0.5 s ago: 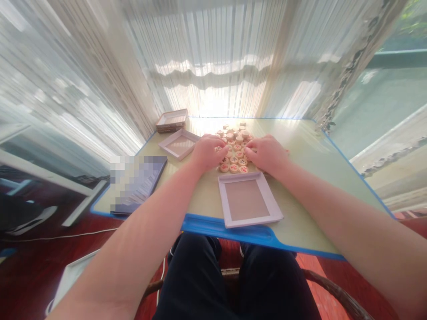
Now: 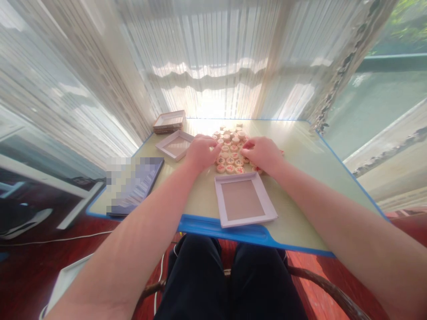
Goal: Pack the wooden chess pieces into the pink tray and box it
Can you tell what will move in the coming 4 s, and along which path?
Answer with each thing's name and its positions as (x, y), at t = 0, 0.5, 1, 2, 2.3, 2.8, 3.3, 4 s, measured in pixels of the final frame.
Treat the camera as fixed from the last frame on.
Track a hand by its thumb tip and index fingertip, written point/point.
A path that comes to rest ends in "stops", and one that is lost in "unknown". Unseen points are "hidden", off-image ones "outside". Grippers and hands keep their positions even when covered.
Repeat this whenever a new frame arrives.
left hand: (220, 146)/(219, 152) (228, 155)/(227, 156) (227, 156)/(231, 158) (226, 156)/(225, 156) (225, 155)/(223, 157) (225, 154)/(227, 151) (224, 156)/(226, 156) (232, 146)/(234, 146)
right hand: (244, 151)/(243, 151) (244, 150)/(238, 150) (251, 147)/(244, 148) (235, 153)/(231, 145) (240, 149)/(236, 146) (241, 152)/(240, 152) (240, 155)/(238, 155) (234, 147)/(234, 138)

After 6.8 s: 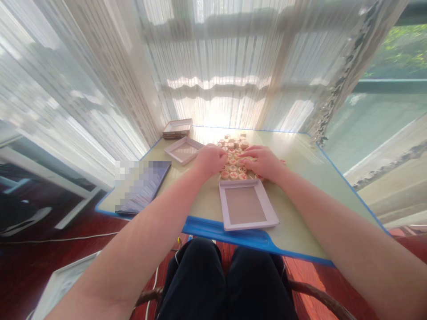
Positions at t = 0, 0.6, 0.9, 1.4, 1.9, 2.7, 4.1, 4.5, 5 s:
left hand: (223, 156)/(228, 160) (209, 147)/(214, 140) (221, 148)/(222, 151) (212, 150)/(217, 149) (203, 150)/(212, 147) (203, 147)/(211, 148) (214, 152)/(221, 151) (209, 151)/(217, 144) (201, 147)/(206, 138)
right hand: (244, 160)/(239, 157) (264, 149)/(265, 147) (261, 149)/(261, 146) (252, 148)/(250, 147) (247, 154)/(246, 153) (252, 157)/(250, 159) (262, 147)/(257, 148) (271, 150)/(270, 147) (273, 144)/(269, 141)

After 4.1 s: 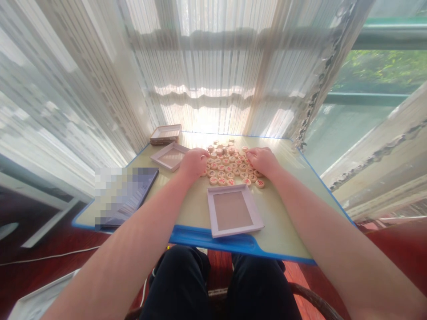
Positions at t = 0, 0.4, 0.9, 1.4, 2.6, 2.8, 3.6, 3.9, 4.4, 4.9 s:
left hand: (203, 158)/(210, 157) (197, 157)/(206, 150) (190, 153)/(195, 144) (194, 153)/(201, 147) (198, 149)/(203, 145) (197, 150)/(204, 151) (199, 153)/(206, 153) (200, 153)/(206, 153) (210, 160)/(211, 158) (207, 160)/(211, 158)
right hand: (249, 153)/(245, 153) (258, 155)/(257, 152) (259, 150)/(256, 147) (222, 156)/(218, 149) (216, 155)/(218, 154) (215, 154)/(216, 155) (214, 157)/(216, 157) (214, 157)/(212, 156) (211, 155)/(211, 158) (214, 160)/(211, 162)

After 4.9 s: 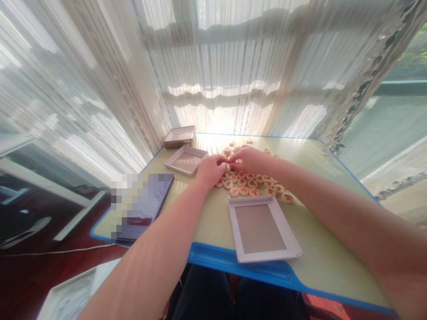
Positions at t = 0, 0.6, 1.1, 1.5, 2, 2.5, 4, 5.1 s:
left hand: (223, 164)/(227, 162) (222, 164)/(226, 162) (221, 163)/(225, 162) (222, 163)/(227, 164) (221, 163)/(227, 164) (218, 162)/(225, 162) (216, 164)/(223, 164) (214, 164)/(221, 164)
right hand: (231, 164)/(227, 167) (239, 155)/(236, 153) (239, 154)/(237, 153) (239, 156)/(236, 155) (234, 159)/(233, 160) (235, 159)/(230, 157) (260, 140)/(252, 138) (275, 156)/(270, 148)

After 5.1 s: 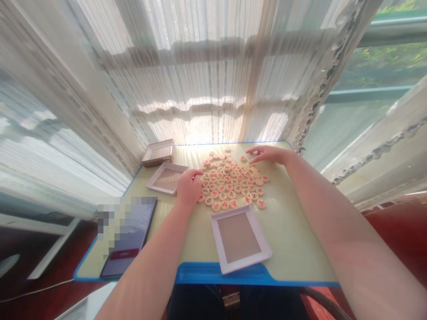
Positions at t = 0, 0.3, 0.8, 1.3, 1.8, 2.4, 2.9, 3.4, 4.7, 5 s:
left hand: (196, 178)/(203, 176) (198, 176)/(204, 172) (199, 180)/(200, 160) (214, 158)/(214, 156) (212, 168)/(215, 165) (205, 167)/(207, 165) (211, 168)/(214, 169) (210, 165)/(211, 163) (220, 166)/(220, 167) (221, 165)/(220, 168)
right hand: (252, 162)/(247, 153) (247, 158)/(248, 148) (255, 179)/(253, 167) (255, 175)/(249, 171) (259, 173)/(253, 172) (263, 174)/(259, 175) (262, 172)/(257, 174) (259, 174)/(256, 174) (267, 178)/(256, 176) (261, 182)/(260, 176)

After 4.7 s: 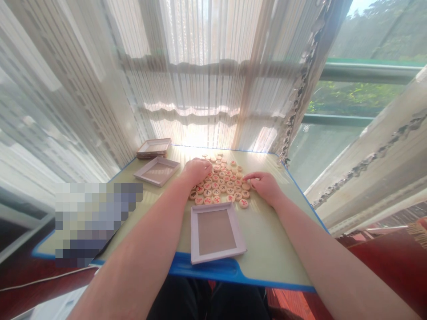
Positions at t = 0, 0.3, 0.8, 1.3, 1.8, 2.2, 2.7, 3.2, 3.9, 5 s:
left hand: (211, 168)/(210, 170) (212, 167)/(210, 170) (214, 168)/(213, 172) (216, 167)/(217, 167) (213, 165)/(214, 164) (215, 165)/(219, 162) (212, 166)/(213, 166) (212, 165)/(213, 165) (200, 166)/(203, 163) (192, 165)/(200, 157)
right hand: (253, 183)/(244, 181) (248, 186)/(248, 181) (246, 186)/(247, 183) (247, 178)/(239, 175) (242, 176)/(239, 175) (241, 176)/(236, 182) (246, 174)/(240, 176) (247, 176)/(242, 175) (236, 169)/(235, 170) (231, 167)/(229, 167)

